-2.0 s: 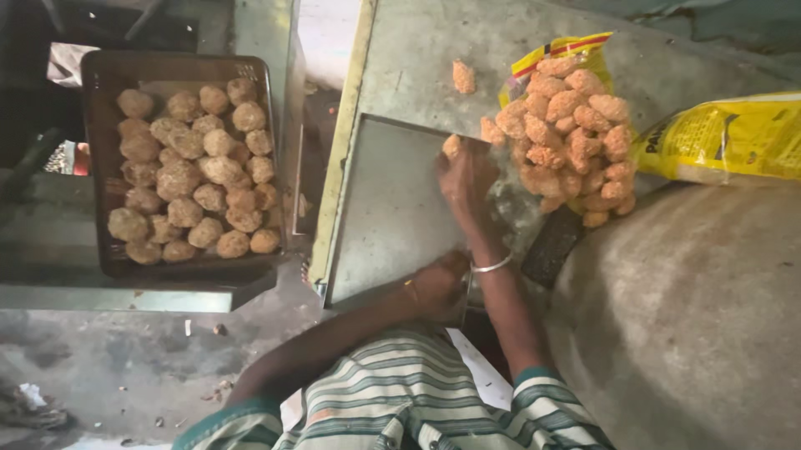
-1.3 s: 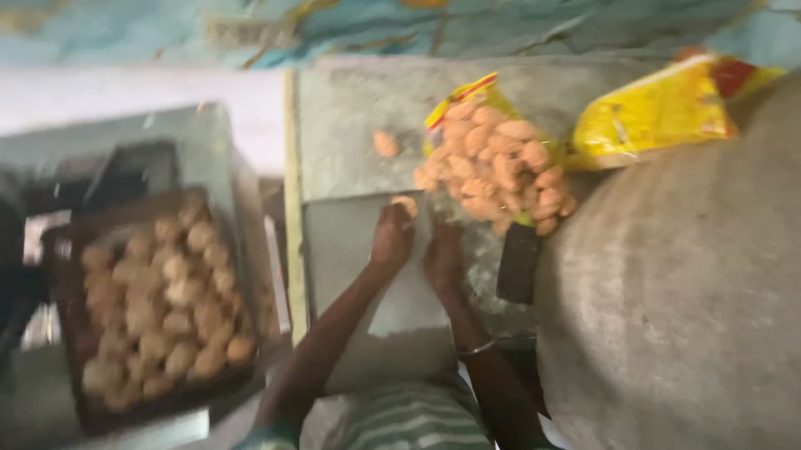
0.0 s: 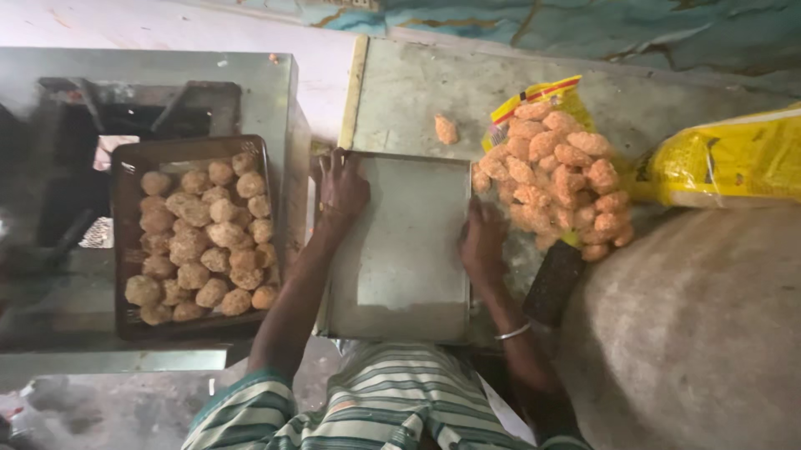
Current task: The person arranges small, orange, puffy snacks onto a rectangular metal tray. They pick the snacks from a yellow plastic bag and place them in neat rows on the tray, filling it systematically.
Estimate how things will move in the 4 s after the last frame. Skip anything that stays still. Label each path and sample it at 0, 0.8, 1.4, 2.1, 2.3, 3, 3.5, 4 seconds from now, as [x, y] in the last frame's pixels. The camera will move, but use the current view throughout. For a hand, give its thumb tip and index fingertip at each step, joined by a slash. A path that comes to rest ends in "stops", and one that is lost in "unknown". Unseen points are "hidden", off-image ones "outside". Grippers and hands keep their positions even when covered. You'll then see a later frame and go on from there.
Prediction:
rectangular metal tray: [400, 246] [410, 253] [433, 244] [433, 244] [421, 243] [438, 248] [450, 268] [438, 273]
orange puffy snack: hidden hidden [473, 195] [402, 173] [401, 171] [428, 198] stops
orange puffy snack: hidden hidden [501, 198] [501, 198] [501, 198] [488, 195] [479, 193] [448, 206]
left hand: [353, 174]/[354, 149] [345, 208]/[345, 175] [369, 249]/[369, 209] [350, 196]/[355, 177] [365, 174]/[361, 148] [372, 188]/[380, 159] [394, 210]/[405, 178] [402, 216]/[414, 187]
right hand: [469, 223]/[473, 199] [478, 194]/[469, 162] [444, 207]/[454, 175] [379, 189]/[390, 167] [386, 190]/[394, 163] [508, 220]/[511, 191] [481, 190]/[502, 194] [450, 206]/[461, 207]

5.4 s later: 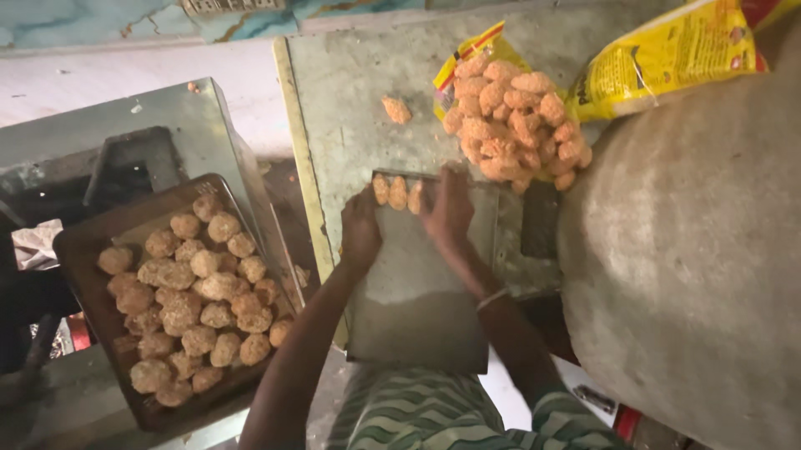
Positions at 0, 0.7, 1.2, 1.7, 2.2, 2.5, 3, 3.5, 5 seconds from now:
orange puffy snack: [396, 110] [449, 186] [434, 204] stops
orange puffy snack: hidden hidden hidden hidden [469, 214] [450, 207] stops
right hand: [420, 191]/[440, 170] [442, 197]/[450, 174] [436, 209]/[443, 196] [474, 148]/[473, 118] [466, 183]/[462, 191] [445, 198]/[459, 199] [454, 211]/[459, 195] [495, 165]/[490, 145] [502, 179]/[505, 155]

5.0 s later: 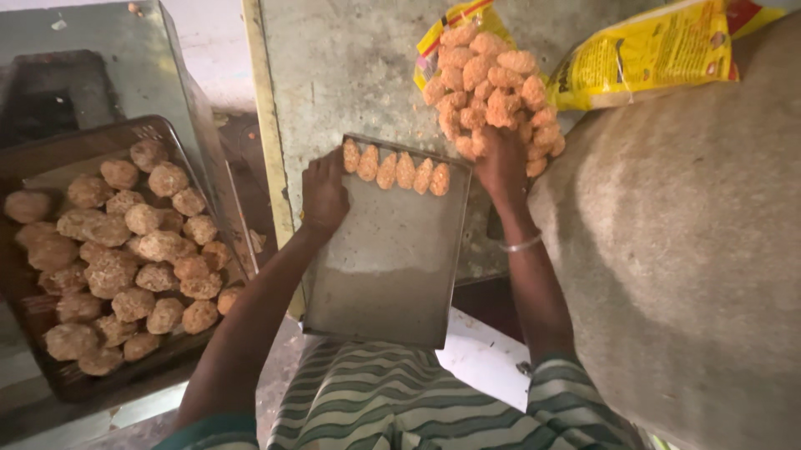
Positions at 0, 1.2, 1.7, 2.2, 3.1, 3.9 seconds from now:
rectangular metal tray: [388, 241] [386, 240] [394, 240] [399, 244] [403, 233] [403, 233]
orange puffy snack: [479, 143] [458, 181] hidden hidden [465, 179] [465, 179]
left hand: [337, 187]/[339, 145] [355, 187]/[344, 138] [399, 178]/[397, 139] [447, 129]/[459, 116] [362, 200]/[349, 186] [357, 191]/[349, 176]
right hand: [479, 149]/[485, 122] [448, 196]/[465, 168] [445, 196]/[459, 167] [447, 198]/[466, 161] [483, 146]/[481, 131] [484, 133]/[485, 129]

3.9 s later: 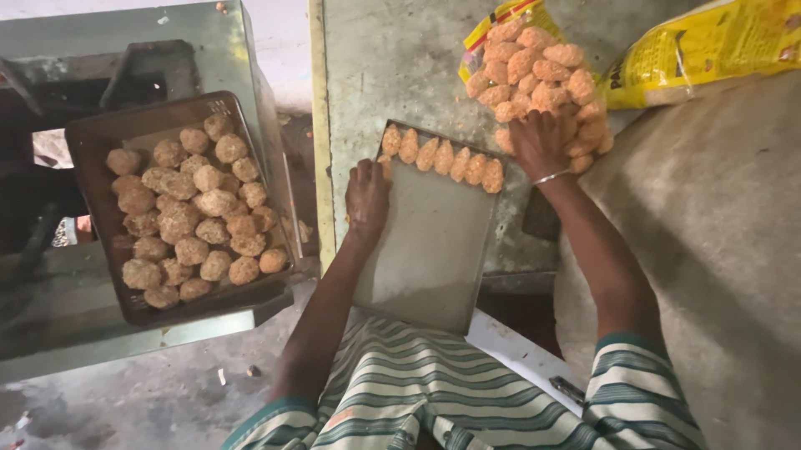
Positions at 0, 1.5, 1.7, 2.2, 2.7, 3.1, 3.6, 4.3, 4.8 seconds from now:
orange puffy snack: hidden hidden hidden hidden [505, 135] [430, 194] [420, 194] stops
orange puffy snack: hidden [502, 142] [502, 142] [502, 142] [502, 142] [502, 142] [502, 142] [493, 132] [438, 200]
left hand: [387, 184]/[380, 169] [365, 220]/[356, 202] [366, 221]/[357, 203] [366, 221]/[359, 206] stops
right hand: [516, 135]/[517, 132] [405, 199]/[417, 202] [402, 197]/[413, 182] [396, 195]/[413, 180] [500, 138]/[511, 129] [442, 187]/[428, 178] [421, 204]/[428, 183] [495, 142]/[491, 119] [437, 210]/[447, 191]

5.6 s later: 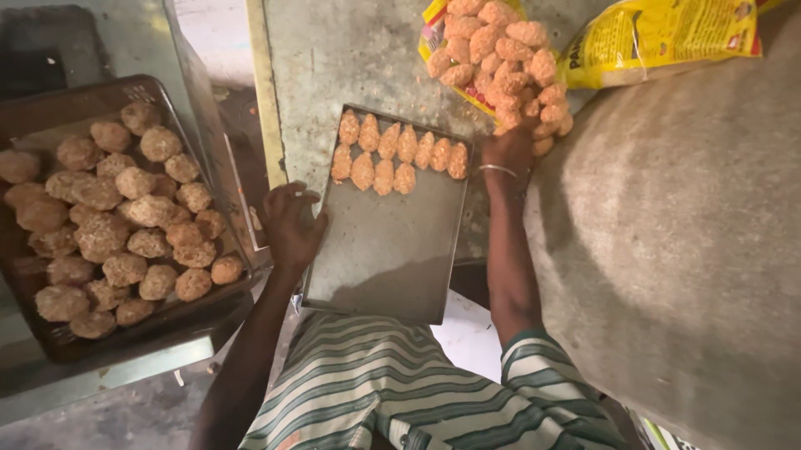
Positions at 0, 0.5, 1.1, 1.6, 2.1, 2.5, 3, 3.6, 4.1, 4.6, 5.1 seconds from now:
rectangular metal tray: [386, 215] [387, 216] [386, 215] [391, 207] [388, 213] [380, 224] [378, 232] [381, 217] [388, 220] [387, 229] [375, 219]
orange puffy snack: [503, 129] [427, 194] [419, 184] stops
orange puffy snack: hidden hidden hidden hidden [465, 169] [432, 197] [436, 185] stops
orange puffy snack: hidden hidden hidden [476, 123] [476, 123] [476, 123] [467, 125] [447, 174] [463, 189] [482, 196] [482, 196]
orange puffy snack: hidden hidden hidden hidden [428, 99] [428, 99] [428, 99] [428, 99] [428, 99] [428, 99] [432, 82]
left hand: [325, 213]/[317, 199] [323, 216]/[315, 203] [327, 213]/[318, 202] [328, 213]/[321, 201] [326, 209]/[317, 202] [320, 225]/[312, 214] [316, 224]/[306, 215] [316, 216]/[305, 204] [322, 217]/[315, 205] [315, 216]/[306, 196] [433, 96]/[425, 67]
right hand: [490, 135]/[527, 120] [440, 204]/[421, 190] [428, 198]/[430, 175] [480, 135]/[511, 116] [456, 177]/[471, 166] [432, 193]/[446, 191] [468, 128]/[484, 109] [446, 179]/[454, 162] [448, 195]/[452, 179] [453, 212]/[460, 179] [436, 233]/[452, 209]

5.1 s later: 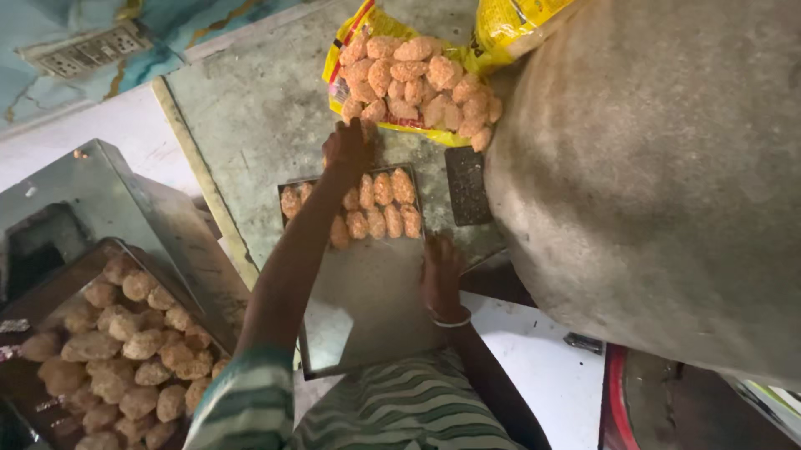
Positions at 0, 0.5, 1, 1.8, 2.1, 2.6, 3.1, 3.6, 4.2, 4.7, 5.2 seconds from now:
rectangular metal tray: [363, 269] [362, 266] [360, 265] [358, 272] [354, 270] [361, 267] [362, 257] [358, 246] [355, 249] [360, 245] [363, 242]
orange puffy snack: [368, 130] [336, 170] [300, 215] hidden hidden hidden hidden hidden hidden hidden hidden
orange puffy snack: [373, 111] [373, 111] [373, 111] [373, 111] [383, 117] [378, 122] [360, 160] [339, 205] hidden hidden hidden
orange puffy snack: hidden hidden hidden hidden hidden hidden hidden hidden hidden [338, 162] [343, 184]
left hand: [374, 141]/[359, 120] [297, 198]/[320, 189] [303, 233]/[299, 194] [359, 139]/[359, 111] [374, 135]/[368, 111] [373, 139]/[370, 113] [312, 216]/[339, 207] [323, 203]/[326, 181] [385, 100]/[384, 78] [331, 181]/[340, 165] [346, 204]/[343, 166]
right hand: [426, 259]/[429, 232] [422, 262]/[426, 231] [424, 261]/[423, 230] [413, 253]/[424, 223] [413, 254]/[421, 224] [417, 247]/[428, 219] [420, 241]/[423, 207] [415, 228]/[419, 196] [414, 225]/[418, 193] [416, 223]/[418, 190] [404, 217]/[412, 180]

